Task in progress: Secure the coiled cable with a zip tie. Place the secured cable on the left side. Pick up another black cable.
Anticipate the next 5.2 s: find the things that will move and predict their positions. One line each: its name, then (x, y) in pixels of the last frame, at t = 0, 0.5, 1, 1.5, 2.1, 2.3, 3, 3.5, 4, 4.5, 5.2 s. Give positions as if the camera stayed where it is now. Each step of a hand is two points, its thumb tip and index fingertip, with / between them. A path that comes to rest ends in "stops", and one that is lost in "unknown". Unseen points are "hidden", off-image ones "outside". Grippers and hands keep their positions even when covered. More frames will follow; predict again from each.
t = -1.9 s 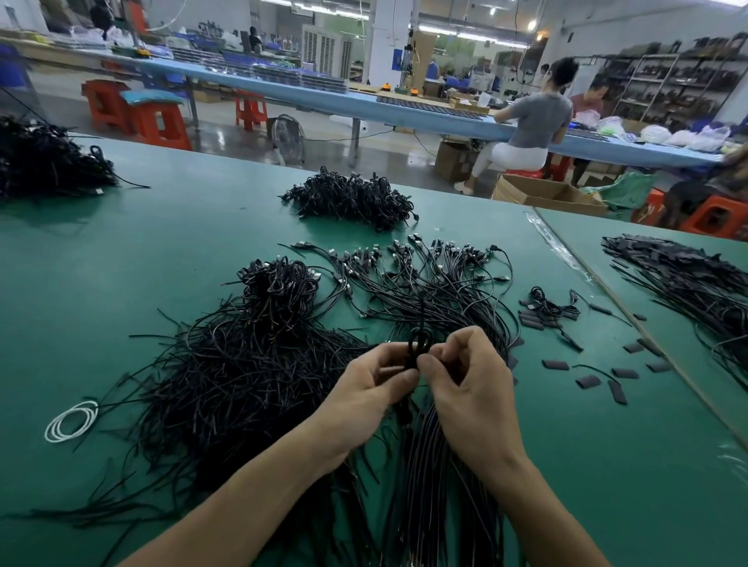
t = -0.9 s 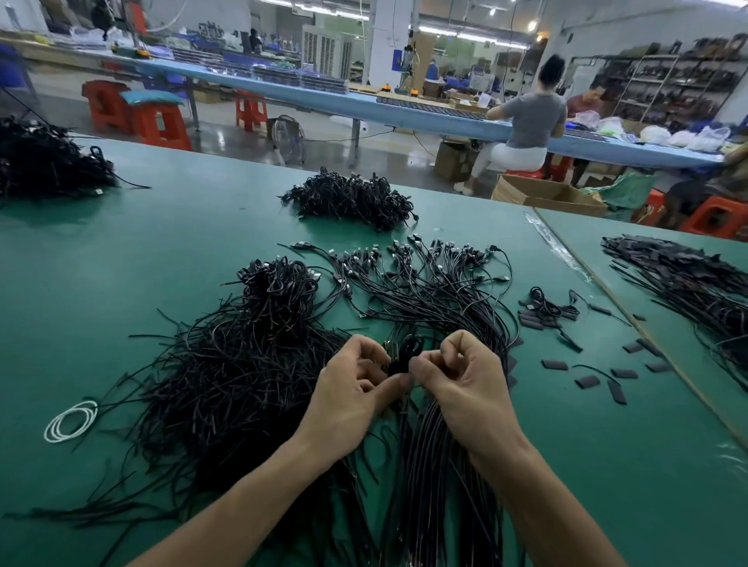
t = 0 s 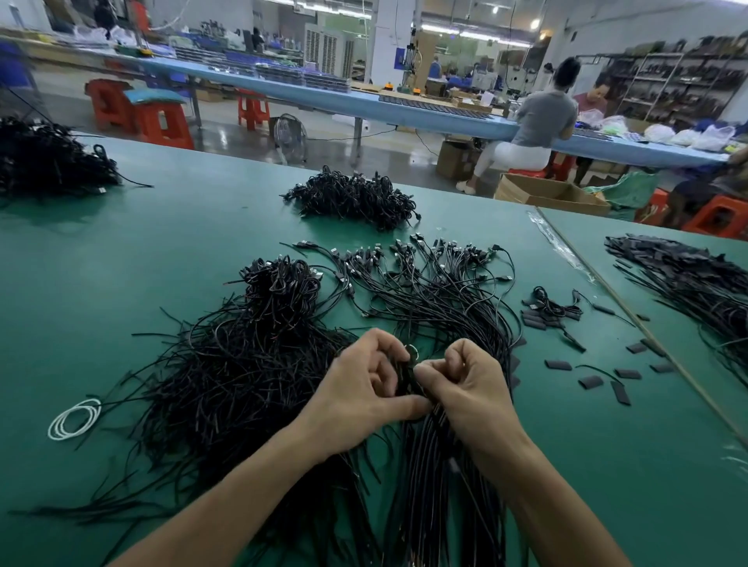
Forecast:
black USB cable: (410, 380) (398, 357) (369, 340) (289, 271) hidden hidden hidden hidden hidden hidden hidden
black USB cable: hidden hidden hidden hidden (445, 334) (451, 342) (428, 325) (441, 319) (422, 344) (431, 317) (395, 366)
left hand: (435, 404)/(405, 361) (391, 338)/(398, 351) (376, 363)/(371, 342) (294, 270)/(287, 262) (373, 319)/(373, 310) (412, 364)/(419, 333) (386, 319)/(384, 313) (395, 301)/(365, 314) (430, 337)/(400, 354) (392, 294)/(362, 322) (385, 313)/(411, 335)
right hand: (415, 368)/(450, 370) (402, 379)/(437, 382) (405, 396)/(412, 396) (456, 367)/(468, 339) (473, 363)/(465, 357) (475, 358)/(470, 358) (477, 329)/(492, 370) (519, 326)/(519, 365) (425, 330)/(419, 366) (496, 328)/(484, 361) (407, 389)/(402, 410)

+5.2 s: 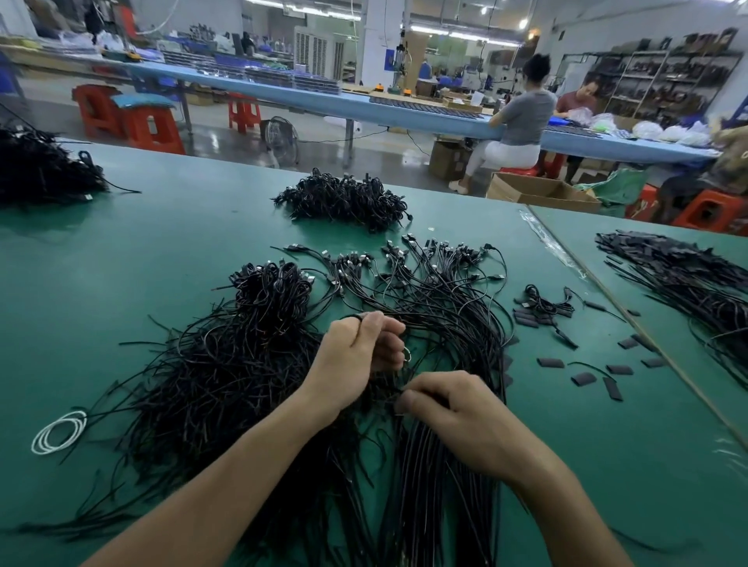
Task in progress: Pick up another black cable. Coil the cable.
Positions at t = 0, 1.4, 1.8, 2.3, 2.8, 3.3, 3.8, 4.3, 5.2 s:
black USB cable: (386, 368) (361, 360) (391, 397) (365, 418) (362, 396) (325, 350) (367, 358) (365, 358) (364, 347)
black zip tie: hidden hidden hidden hidden hidden hidden (390, 365) (387, 354) (380, 331)
left hand: (375, 315)/(402, 336) (369, 288)/(402, 321) (412, 346)/(413, 415) (413, 355)/(371, 402) (386, 335)/(409, 387) (327, 302)/(330, 353) (371, 329)/(378, 363) (352, 301)/(396, 323) (349, 302)/(382, 348)
right hand: (397, 391)/(393, 413) (380, 370)/(385, 404) (398, 374)/(405, 391) (396, 376)/(403, 385) (370, 347)/(376, 352) (361, 438)/(372, 430) (389, 344)/(384, 347) (365, 375)/(371, 358) (367, 371)/(360, 365)

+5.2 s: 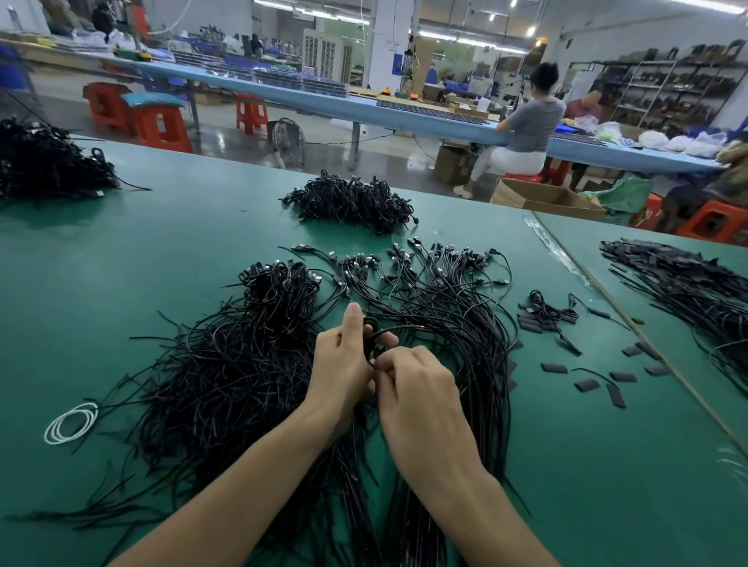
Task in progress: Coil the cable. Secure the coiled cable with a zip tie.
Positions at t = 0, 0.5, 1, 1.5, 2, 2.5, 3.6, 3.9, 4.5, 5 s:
black USB cable: (372, 347) (369, 403) (382, 413) (353, 438) (383, 407) (384, 410) (407, 361) (414, 358) (405, 355) (411, 374)
black zip tie: (388, 332) hidden hidden hidden (413, 372) (412, 382) (419, 361) (422, 360) (412, 363) (418, 368)
left hand: (358, 302)/(389, 349) (390, 322)/(380, 390) (417, 461)/(404, 437) (415, 418)/(411, 411) (418, 373)/(430, 378) (418, 388)/(429, 388) (389, 325)/(410, 330) (389, 321)/(430, 338) (392, 349)/(402, 344) (428, 380)/(402, 343)
right hand: (375, 371)/(368, 365) (381, 372)/(379, 377) (384, 400)/(382, 399) (403, 390)/(402, 391) (412, 373)/(409, 369) (419, 384)/(414, 381) (415, 366)/(432, 372) (412, 372)/(446, 372) (408, 369)/(446, 373) (419, 366)/(455, 369)

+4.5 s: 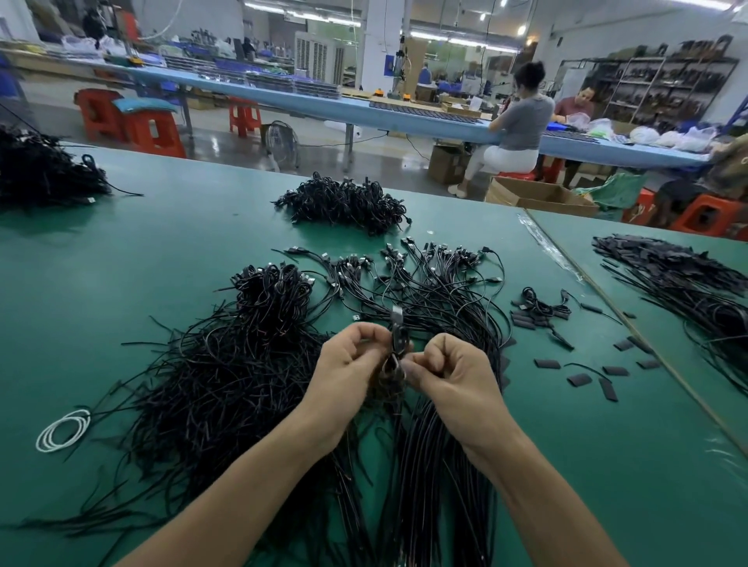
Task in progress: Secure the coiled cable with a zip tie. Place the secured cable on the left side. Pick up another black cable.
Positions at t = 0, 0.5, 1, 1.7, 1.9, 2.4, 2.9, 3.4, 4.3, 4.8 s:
black USB cable: (396, 353) (402, 372) (399, 357) (296, 281) (292, 279) hidden hidden hidden hidden hidden
black USB cable: hidden hidden hidden hidden hidden (395, 304) (413, 291) (444, 311) (369, 365) (395, 373)
black zip tie: (403, 361) (409, 366) (422, 356) hidden hidden hidden hidden hidden hidden hidden
left hand: (383, 348)/(393, 343) (419, 377)/(392, 342) (376, 342)/(395, 346) (305, 291)/(310, 286) (287, 273)/(296, 268) (317, 298)/(321, 282) (392, 291)/(390, 313) (411, 324)/(386, 370) (366, 291)/(401, 294) (409, 329)/(416, 395)
right hand: (400, 368)/(436, 370) (410, 364)/(445, 366) (399, 369)/(432, 372) (384, 368)/(375, 348) (372, 355)/(375, 343) (415, 312)/(411, 299) (444, 288)/(437, 286) (486, 283)/(477, 287) (383, 374)/(381, 400) (410, 328)/(414, 336)

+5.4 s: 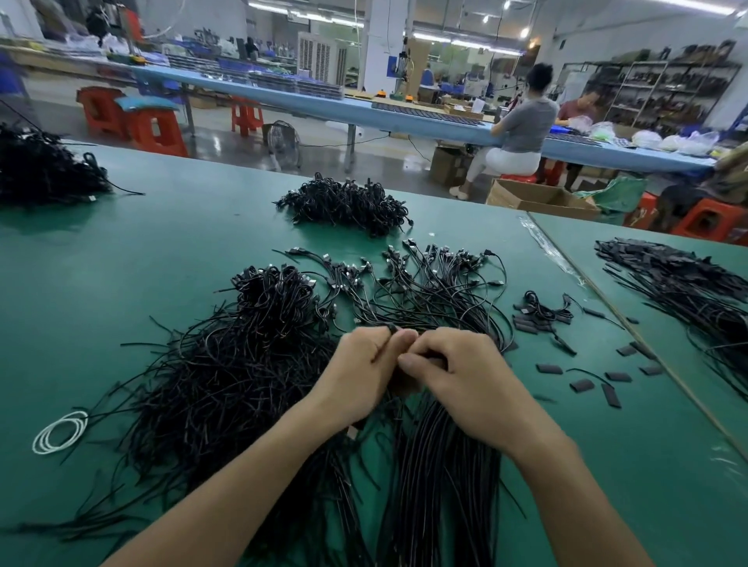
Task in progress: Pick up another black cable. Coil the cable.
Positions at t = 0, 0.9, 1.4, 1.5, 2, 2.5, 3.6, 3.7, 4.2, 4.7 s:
black USB cable: (395, 362) (392, 383) (373, 414) (387, 411) (369, 374) (326, 376) (361, 352) (372, 359) (364, 351) (368, 356)
black zip tie: hidden hidden hidden hidden hidden hidden (407, 324) (409, 326) (382, 345) (339, 351)
left hand: (412, 327)/(415, 365) (406, 344)/(403, 386) (407, 348)/(370, 398) (408, 346)/(378, 399) (378, 322)/(383, 382) (325, 315)/(329, 361) (359, 322)/(386, 372) (367, 334)/(399, 370) (351, 308)/(406, 325) (354, 318)/(404, 327)
right hand: (398, 356)/(406, 373) (396, 377)/(407, 399) (391, 372)/(401, 375) (393, 370)/(406, 376) (370, 338)/(382, 347) (370, 406)/(379, 405) (430, 320)/(424, 312) (421, 321)/(419, 315) (379, 350)/(375, 341) (384, 358)/(371, 360)

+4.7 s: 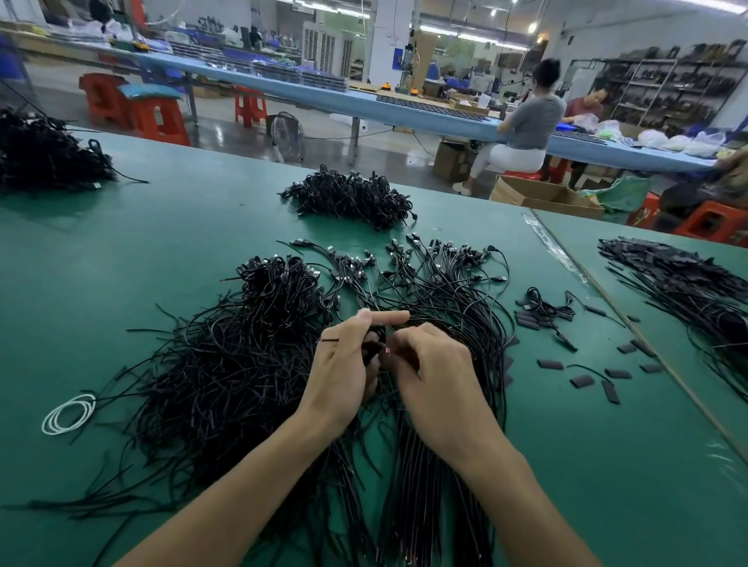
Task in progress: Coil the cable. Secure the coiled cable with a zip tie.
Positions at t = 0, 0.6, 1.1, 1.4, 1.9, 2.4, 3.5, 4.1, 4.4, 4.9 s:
black USB cable: (374, 346) (359, 423) (353, 435) (354, 439) (359, 440) (406, 370) (414, 355) (405, 351) (418, 374) (395, 357)
black zip tie: (345, 340) hidden hidden hidden hidden (418, 346) (419, 355) (414, 355) (421, 355) (408, 363)
left hand: (361, 308)/(410, 318) (384, 391)/(379, 402) (414, 455)/(405, 435) (413, 451)/(403, 431) (415, 445)/(420, 421) (421, 363)/(436, 339) (432, 362)/(404, 351) (378, 303)/(418, 332) (436, 379)/(400, 350) (408, 352)/(397, 355)
right hand: (389, 348)/(376, 350) (382, 392)/(373, 393) (381, 390)/(386, 392) (384, 395)/(387, 387) (395, 396)/(391, 392) (416, 340)/(430, 344) (417, 345)/(449, 346) (411, 364)/(441, 360) (422, 345)/(459, 349) (400, 374)/(423, 372)

